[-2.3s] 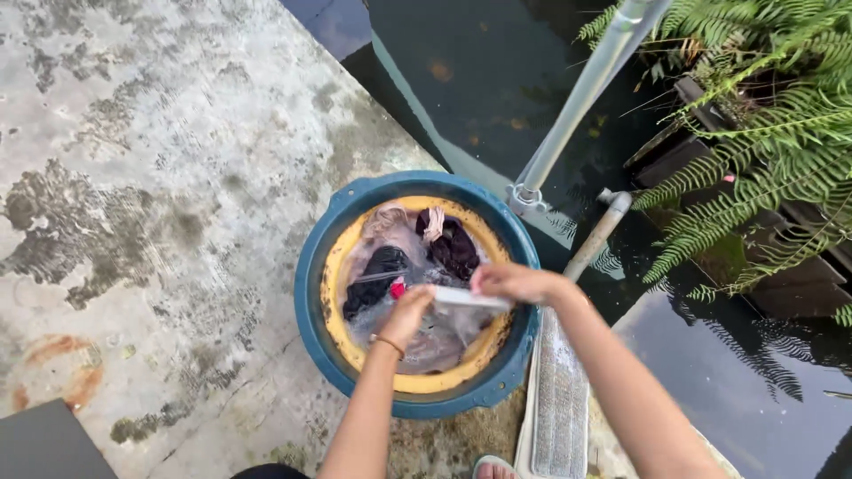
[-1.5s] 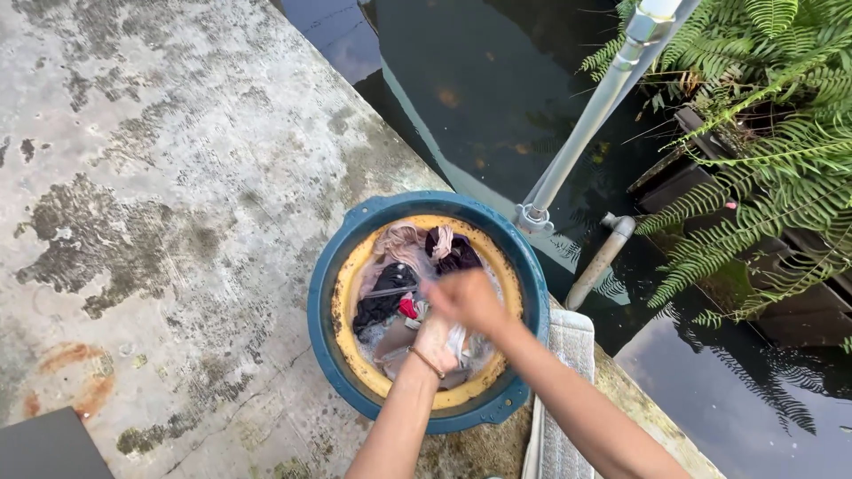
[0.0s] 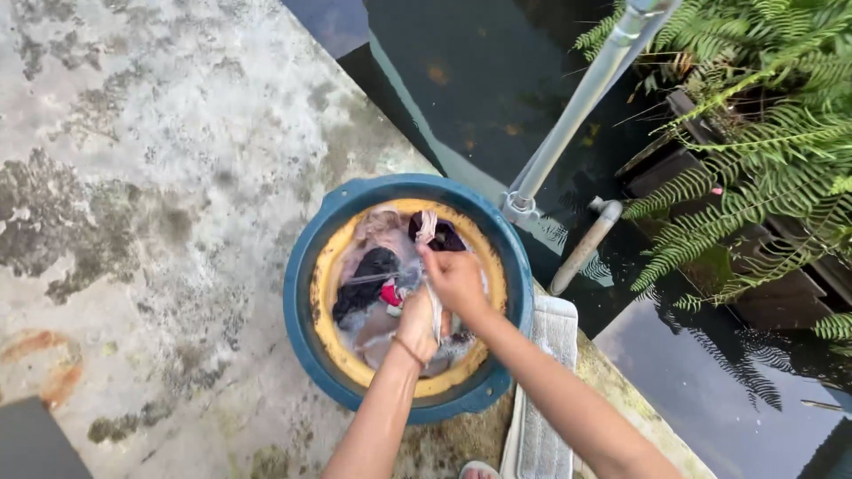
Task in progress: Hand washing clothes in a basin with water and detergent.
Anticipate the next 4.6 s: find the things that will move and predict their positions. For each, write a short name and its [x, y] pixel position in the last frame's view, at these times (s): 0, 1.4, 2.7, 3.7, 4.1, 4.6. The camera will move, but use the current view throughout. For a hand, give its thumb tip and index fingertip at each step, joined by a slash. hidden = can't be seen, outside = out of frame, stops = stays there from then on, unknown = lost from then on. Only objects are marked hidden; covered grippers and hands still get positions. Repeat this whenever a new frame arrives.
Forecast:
light grey garment: [437, 313] [447, 339] [444, 341] [457, 289] [464, 296] [442, 289]
left hand: [427, 274]/[441, 289] [433, 295]/[445, 300] [429, 274]/[448, 283] [428, 273]/[455, 280] [451, 290]/[469, 295] [412, 278]/[417, 287]
right hand: [424, 259]/[435, 280] [417, 293]/[438, 304] [422, 305]/[436, 308] [485, 231]/[479, 245] [441, 276]/[456, 287] [441, 279]/[435, 266]

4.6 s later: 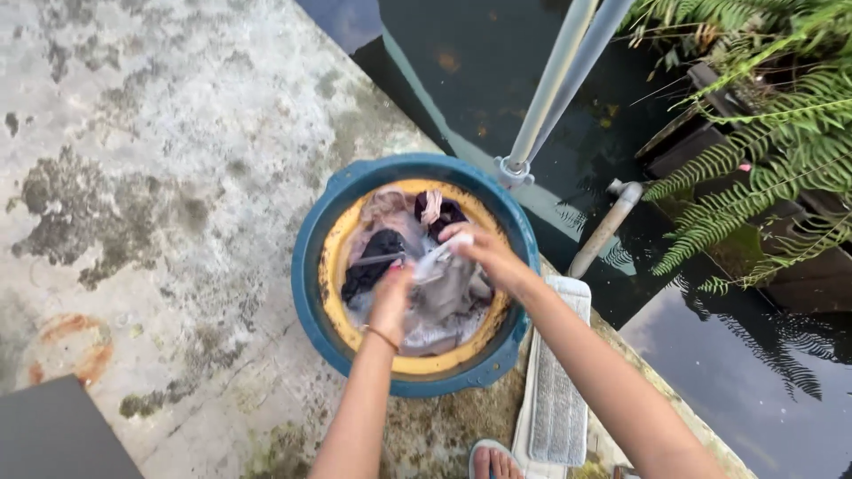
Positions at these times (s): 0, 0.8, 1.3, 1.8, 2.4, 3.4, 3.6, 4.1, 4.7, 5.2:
light grey garment: [446, 279] [429, 309] hidden hidden hidden hidden hidden hidden hidden hidden
pale green garment: hidden hidden hidden hidden [443, 254] [421, 277] [421, 303] [405, 318] [408, 292] [377, 314]
left hand: [417, 270]/[422, 279] [416, 305]/[444, 293] [409, 295]/[427, 295] [455, 311]/[445, 254] [411, 362]/[406, 325] [390, 288]/[376, 275] [398, 291]/[395, 280] [400, 292]/[400, 261] [387, 274]/[399, 264] [381, 281]/[411, 289]
right hand: [443, 269]/[438, 257] [415, 342]/[424, 342] [406, 320]/[409, 314] [535, 279]/[540, 261] [436, 274]/[439, 251] [427, 265]/[423, 247] [446, 296]/[435, 292] [415, 288]/[410, 262] [439, 275]/[431, 261] [372, 327]/[383, 324]

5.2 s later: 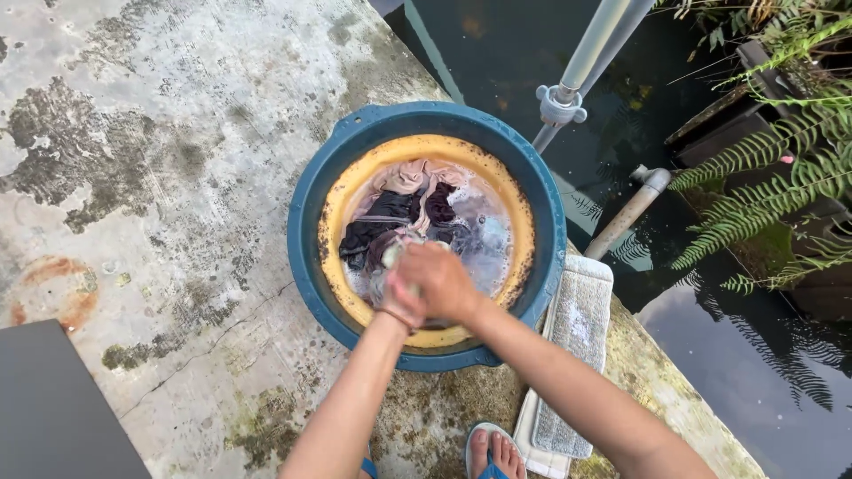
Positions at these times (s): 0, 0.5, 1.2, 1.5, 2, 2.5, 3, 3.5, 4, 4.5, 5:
pale green garment: [399, 263] [391, 288] [391, 288] [391, 288] [391, 288] [391, 288] [391, 288] [391, 288] hidden hidden hidden
beige-pink garment: [413, 180] [413, 180] [447, 191] [462, 222] [483, 208] [529, 216] [553, 238] [513, 280] [522, 296] [602, 342] [611, 347]
left hand: [398, 239]/[429, 250] [400, 264]/[379, 224] [448, 183]/[437, 181] [446, 222]/[443, 211] [436, 232]/[434, 213] [488, 224]/[489, 215] [493, 212]/[507, 207] [596, 325]/[584, 317] [551, 346]/[538, 338] [563, 315]/[549, 326] [566, 315]/[556, 326]
right hand: [389, 282]/[400, 279] [445, 265]/[434, 243] [456, 211]/[455, 191] [489, 199]/[477, 203] [533, 186]/[521, 188] [549, 175]/[539, 177] [582, 206]/[569, 215] [675, 321]/[655, 319] outside outside outside

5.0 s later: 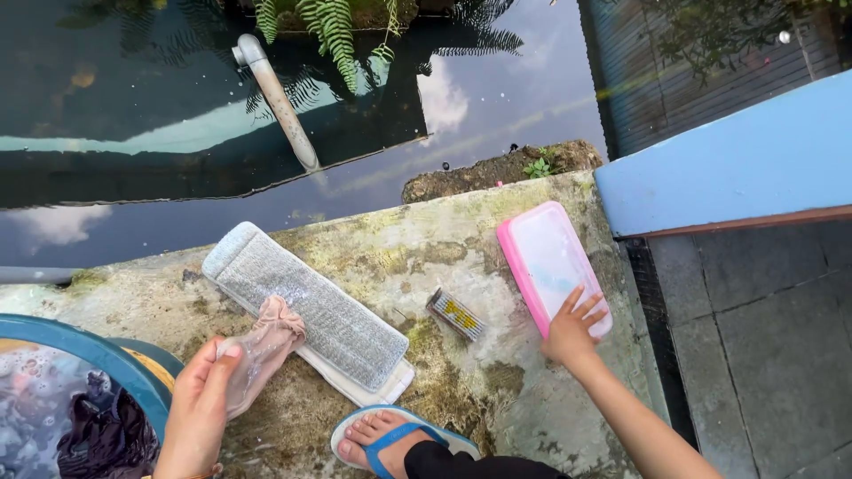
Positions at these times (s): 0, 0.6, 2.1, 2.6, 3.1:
beige-pink garment: [261, 351] [278, 350] hidden hidden [73, 456]
clear plastic lid: [560, 269] [579, 265] [633, 320] stops
small blue detergent scoop: hidden [551, 274] [556, 256] [554, 266] [540, 258]
left hand: [233, 352]/[243, 365] [246, 349]/[257, 349] unknown
right hand: [543, 340]/[589, 289] [551, 323]/[580, 287] [572, 277]/[575, 271] [569, 284]/[569, 276] [559, 280]/[556, 275]

